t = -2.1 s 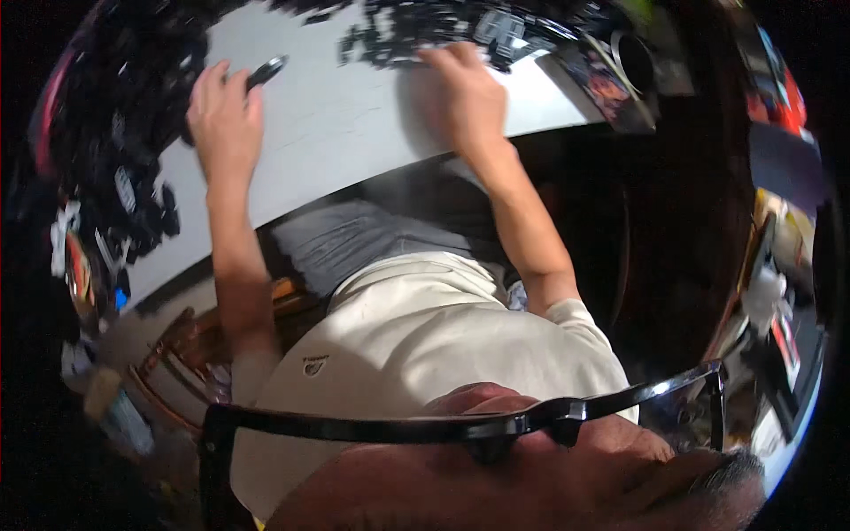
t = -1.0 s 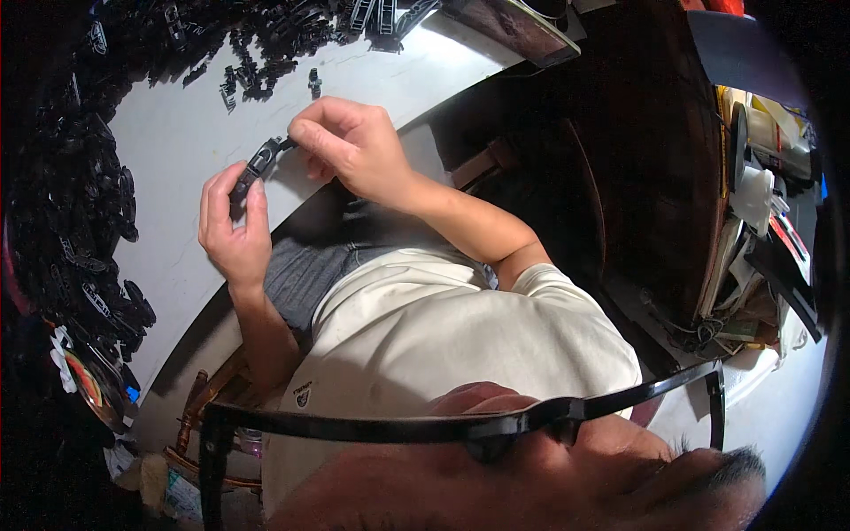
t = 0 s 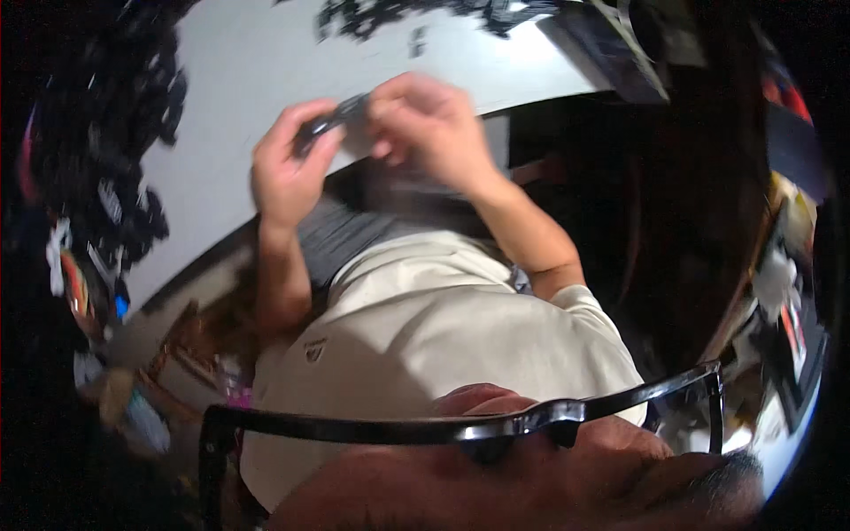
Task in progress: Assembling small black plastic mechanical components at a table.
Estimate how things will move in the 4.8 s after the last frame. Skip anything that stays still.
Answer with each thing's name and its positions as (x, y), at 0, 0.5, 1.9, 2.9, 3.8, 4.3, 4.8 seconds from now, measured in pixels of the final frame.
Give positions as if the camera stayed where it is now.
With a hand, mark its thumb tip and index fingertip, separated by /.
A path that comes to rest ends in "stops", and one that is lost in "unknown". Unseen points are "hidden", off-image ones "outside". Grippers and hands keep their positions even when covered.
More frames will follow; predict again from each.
black oblong plastic housing: hidden hidden hidden (211, 73) (231, 81) stops
black oblong plastic housing: hidden hidden hidden (187, 102) hidden hidden (211, 111)
left hand: (330, 132)/(325, 107) (337, 133)/(336, 105) (195, 111)/(169, 96) (259, 109)/(241, 77) (258, 111)/(241, 80) (257, 109)/(241, 78) (260, 114)/(248, 87)
right hand: (373, 106)/(368, 109) (371, 110)/(366, 113) (362, 130)/(374, 100) (502, 61)/(535, 43) (614, 82)/(667, 95) (443, 71)/(467, 48) (384, 60)/(403, 50)

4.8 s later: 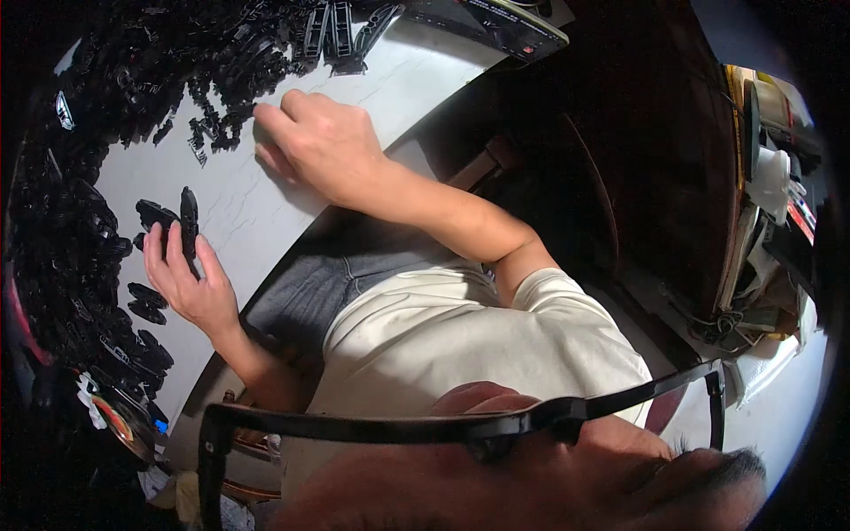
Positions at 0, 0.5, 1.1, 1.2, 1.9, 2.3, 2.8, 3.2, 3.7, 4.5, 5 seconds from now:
black oblong plastic housing: (189, 222) (193, 230) (238, 212) (239, 209) (261, 200) (274, 192) (273, 192) (275, 202) (280, 197) hidden hidden
black oblong plastic housing: (154, 218) (154, 218) (154, 218) (154, 218) (154, 218) (154, 218) (154, 218) (154, 218) (154, 218) (153, 223) (207, 225)
black oblong plastic housing: (155, 208) (155, 208) (155, 208) (155, 208) (155, 208) (155, 208) (155, 208) (155, 208) (155, 208) (151, 211) (179, 173)
small black plastic clip: (274, 140) (268, 144) (264, 159) (263, 162) (259, 184) (264, 188) (259, 194) hidden hidden hidden hidden
left hand: (195, 238)/(174, 221) (195, 240)/(178, 234) (238, 223)/(226, 204) (243, 221)/(228, 203) (268, 210)/(254, 189) (282, 202)/(271, 180) (281, 201)/(269, 175) (286, 202)/(275, 176) (281, 208)/(277, 188) (182, 225)/(163, 225) (220, 232)/(205, 241)
right hand: (269, 148)/(280, 131) (287, 153)/(300, 145) (286, 157)/(287, 145) (283, 163)/(287, 150) (291, 175)/(284, 171) (293, 188)/(293, 180) (290, 181)/(273, 161) (284, 181)/(287, 183) (291, 193)/(301, 175) (260, 152)/(251, 129) (239, 149)/(242, 131)

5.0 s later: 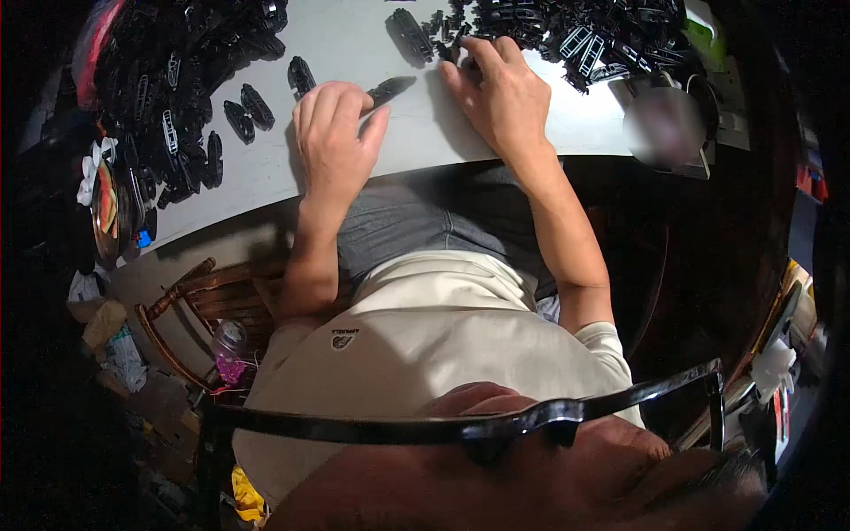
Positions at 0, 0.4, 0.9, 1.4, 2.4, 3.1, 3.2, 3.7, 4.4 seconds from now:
black oblong plastic housing: (385, 93) (386, 89) (402, 97) (426, 103) (418, 127) hidden hidden hidden hidden
black oblong plastic housing: (301, 80) (301, 80) (301, 80) (301, 80) (301, 80) (294, 80) (298, 76) (347, 103) (391, 121)
small black plastic clip: (466, 61) (444, 51) (470, 78) (467, 92) hidden hidden hidden hidden hidden
small black plastic clip: hidden hidden hidden hidden hidden (486, 60) (488, 60) (458, 96) (457, 104)
left hand: (377, 110)/(364, 104) (379, 101)/(363, 83) (396, 113)/(386, 92) (415, 117)/(411, 94) (417, 141)/(419, 119) (313, 77)/(280, 73) (310, 79)/(283, 74) (355, 106)/(342, 88) (398, 127)/(391, 107)
right hand: (451, 64)/(463, 54) (445, 63)/(454, 53) (485, 77)/(471, 71) (485, 85)/(475, 95) (436, 124)/(442, 120) (470, 67)/(498, 65) (473, 61)/(496, 60) (470, 109)/(471, 94) (478, 116)/(477, 105)

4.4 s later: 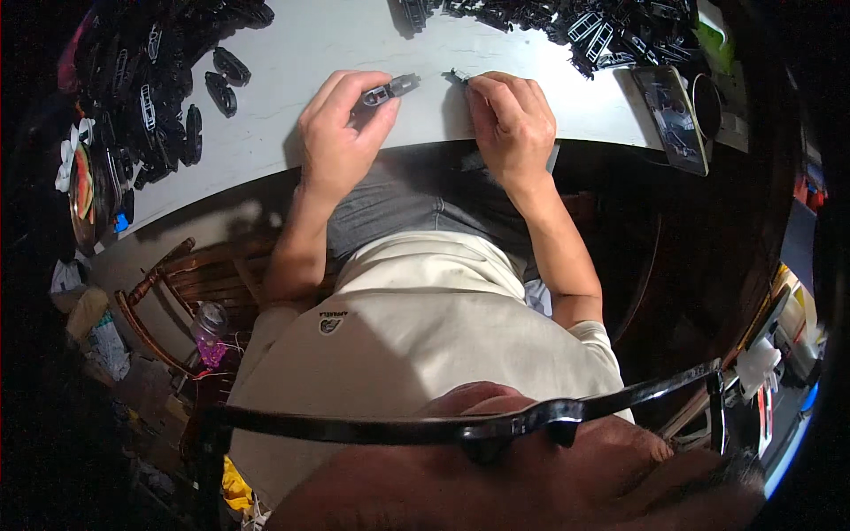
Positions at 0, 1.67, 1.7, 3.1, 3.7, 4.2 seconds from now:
black oblong plastic housing: (385, 93) (404, 118) (407, 119) hidden hidden hidden
black oblong plastic housing: (412, 11) (412, 11) (412, 11) (412, 71) (412, 88) (410, 96)
small black plastic clip: hidden hidden hidden (463, 72) (443, 80) hidden
left hand: (391, 99)/(385, 78) (403, 129)/(416, 102) (405, 131)/(419, 102) (386, 91)/(387, 61) (403, 103)/(403, 75) (400, 108)/(401, 85)
right hand: (476, 92)/(476, 80) (419, 122)/(432, 118) (421, 127)/(436, 119) (480, 75)/(465, 72) (438, 101)/(436, 97) (443, 92)/(435, 78)

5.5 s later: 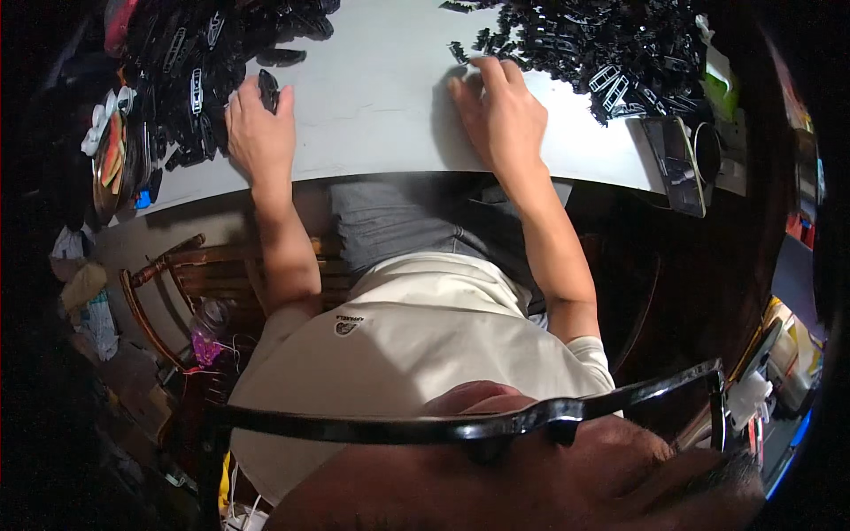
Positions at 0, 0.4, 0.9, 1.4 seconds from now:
black oblong plastic housing: (268, 92) (329, 98) (417, 128) (422, 139)
small black plastic clip: (458, 53) (461, 67) (445, 122) hidden
left hand: (286, 89)/(256, 78) (318, 109)/(320, 90) (419, 139)/(427, 112) (425, 149)/(434, 122)
right hand: (457, 82)/(474, 69) (463, 78)/(469, 75) (460, 123)/(450, 124) (443, 136)/(443, 134)

